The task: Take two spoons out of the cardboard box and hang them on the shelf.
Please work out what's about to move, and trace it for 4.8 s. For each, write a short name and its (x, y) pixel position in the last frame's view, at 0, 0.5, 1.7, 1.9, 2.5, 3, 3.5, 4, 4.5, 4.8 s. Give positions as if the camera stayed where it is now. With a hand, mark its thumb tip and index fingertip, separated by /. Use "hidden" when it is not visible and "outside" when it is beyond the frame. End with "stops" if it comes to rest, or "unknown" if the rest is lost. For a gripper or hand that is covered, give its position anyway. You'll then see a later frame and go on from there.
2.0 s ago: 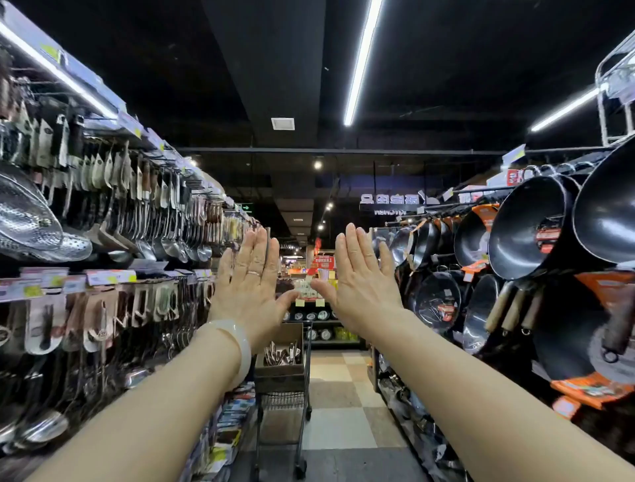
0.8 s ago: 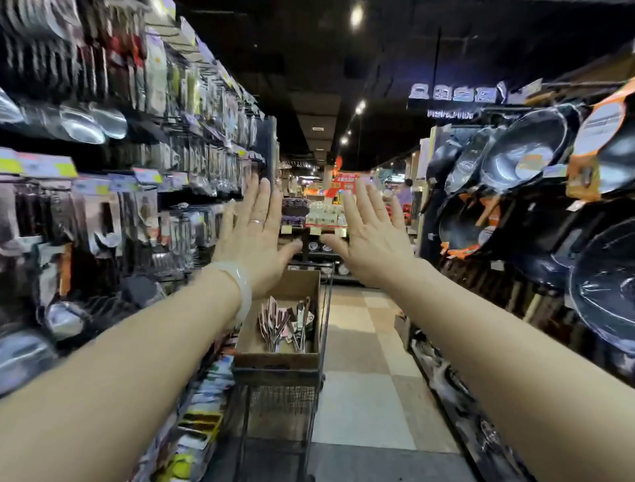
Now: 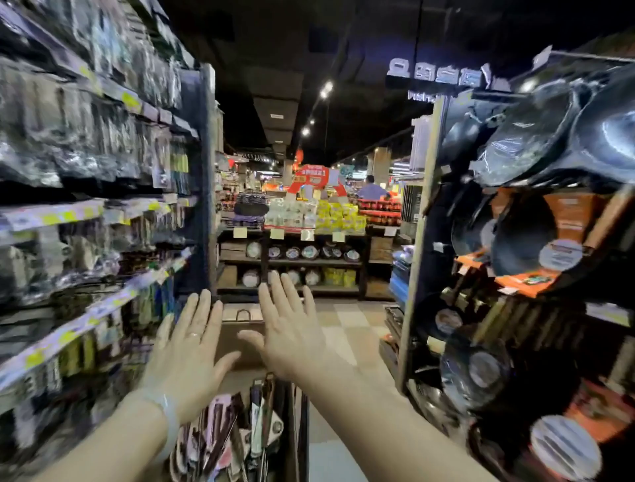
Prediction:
steel spatula with dark wooden handle: hidden hidden (232, 407) (209, 407) (189, 441) (191, 439) (190, 432) (187, 402) (155, 324) (88, 260)
steel spatula with dark wooden handle: hidden hidden hidden (238, 448) (243, 470) (245, 478) (239, 458) (238, 393) (207, 308) (151, 251)
left hand: (238, 357)/(208, 328) (224, 394)/(216, 372) (236, 404)/(239, 402) (213, 406)/(218, 406) (192, 436)/(199, 436) (194, 439)/(201, 435) (194, 432)/(199, 429) (190, 400)/(196, 398) (159, 313)/(166, 313) (92, 245)/(106, 248)
right hand: (239, 326)/(260, 278) (244, 401)/(260, 372) (226, 430)/(227, 433) (252, 425)/(254, 425) (238, 469)/(246, 468) (248, 472)/(247, 472) (235, 456)/(236, 439) (235, 394)/(232, 387) (203, 309)/(197, 305) (145, 253)/(140, 249)

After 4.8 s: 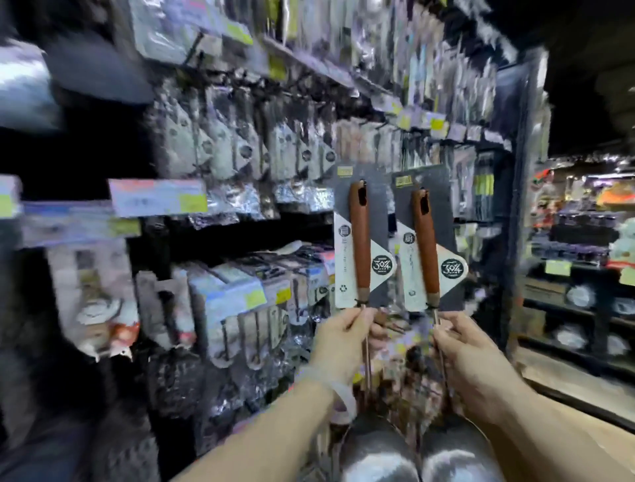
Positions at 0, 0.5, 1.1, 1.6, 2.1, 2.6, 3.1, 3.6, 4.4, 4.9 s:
steel spatula with dark wooden handle: (365, 333) (63, 170) outside hidden hidden hidden hidden hidden outside outside
steel spatula with dark wooden handle: (438, 328) (227, 205) outside outside outside outside outside outside hidden hidden
left hand: (372, 312)/(384, 322) (111, 169)/(133, 184) outside unknown
right hand: (430, 328)/(424, 324) (214, 210)/(207, 202) outside outside unknown

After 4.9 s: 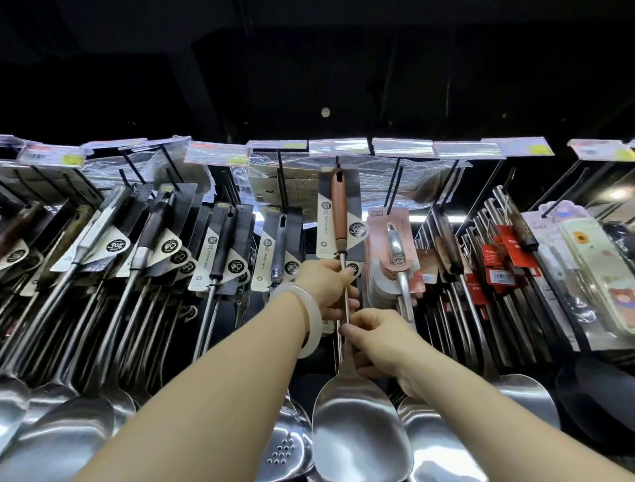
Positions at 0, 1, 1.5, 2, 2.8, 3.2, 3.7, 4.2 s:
steel spatula with dark wooden handle: (346, 306) (340, 337) (338, 336) (340, 324) stops
left hand: (352, 267)/(359, 274) (347, 333)/(342, 303) (347, 331)/(332, 302) (547, 401)/(502, 306) unknown
right hand: (339, 324)/(339, 336) (336, 392)/(334, 366) (341, 393)/(343, 365) (537, 403)/(529, 342) unknown

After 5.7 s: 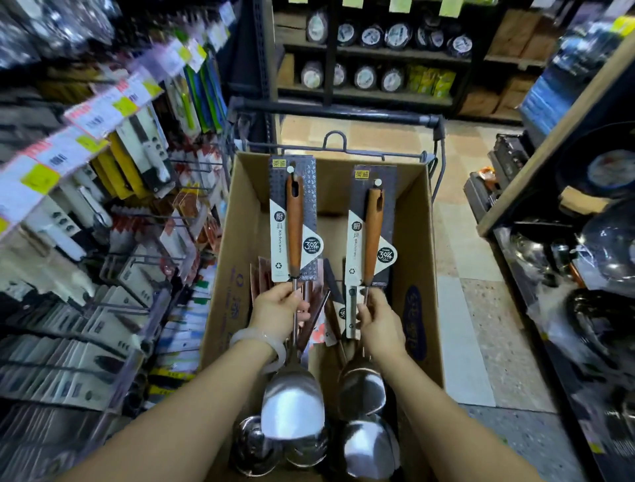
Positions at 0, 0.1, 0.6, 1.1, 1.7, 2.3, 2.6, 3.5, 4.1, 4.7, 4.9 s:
steel spatula with light wooden handle: (296, 296) (291, 283) (174, 226) hidden hidden hidden hidden hidden hidden hidden hidden
steel spatula with light wooden handle: (366, 296) (368, 284) (320, 176) hidden hidden hidden hidden hidden hidden hidden hidden
left hand: (295, 293)/(299, 285) (293, 280)/(302, 274) (181, 206)/(197, 196) unknown
right hand: (361, 300)/(361, 291) (363, 284)/(364, 276) (308, 184)/(300, 164) unknown

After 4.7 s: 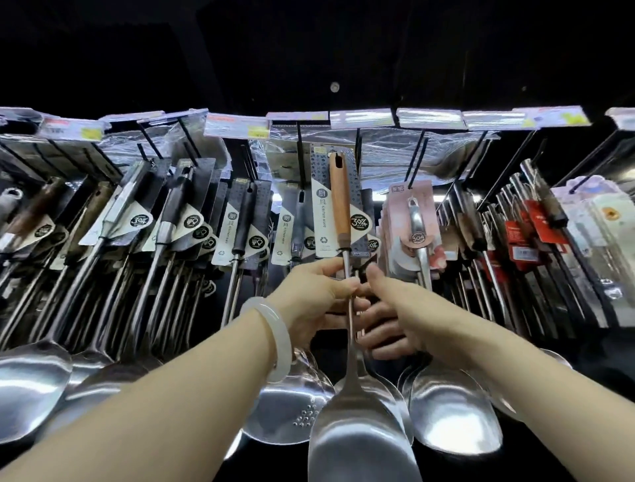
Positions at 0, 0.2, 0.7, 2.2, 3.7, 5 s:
steel spatula with light wooden handle: (349, 298) (381, 294) (395, 278) (364, 309) hidden hidden
left hand: (361, 285)/(372, 272) (388, 273)/(398, 267) (397, 250)/(407, 246) (373, 296)/(353, 266) unknown
right hand: (356, 272)/(343, 298) (371, 354)/(370, 289) (384, 344)/(392, 263) (395, 410)/(384, 353) unknown

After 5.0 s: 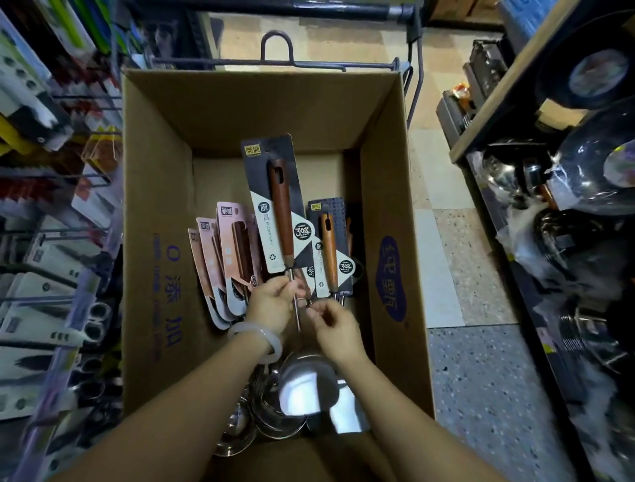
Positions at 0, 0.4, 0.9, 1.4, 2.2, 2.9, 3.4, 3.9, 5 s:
steel spatula with dark wooden handle: (294, 285) (276, 293) (265, 286) (192, 231) hidden hidden hidden hidden hidden
steel spatula with light wooden handle: (336, 308) (337, 310) (337, 299) (311, 183) hidden hidden hidden hidden hidden
left hand: (294, 282)/(303, 284) (279, 293)/(289, 300) (271, 285)/(281, 288) (208, 225)/(224, 231) unknown
right hand: (309, 312)/(308, 312) (334, 332)/(344, 330) (334, 319)/(335, 324) (308, 225)/(310, 238) unknown

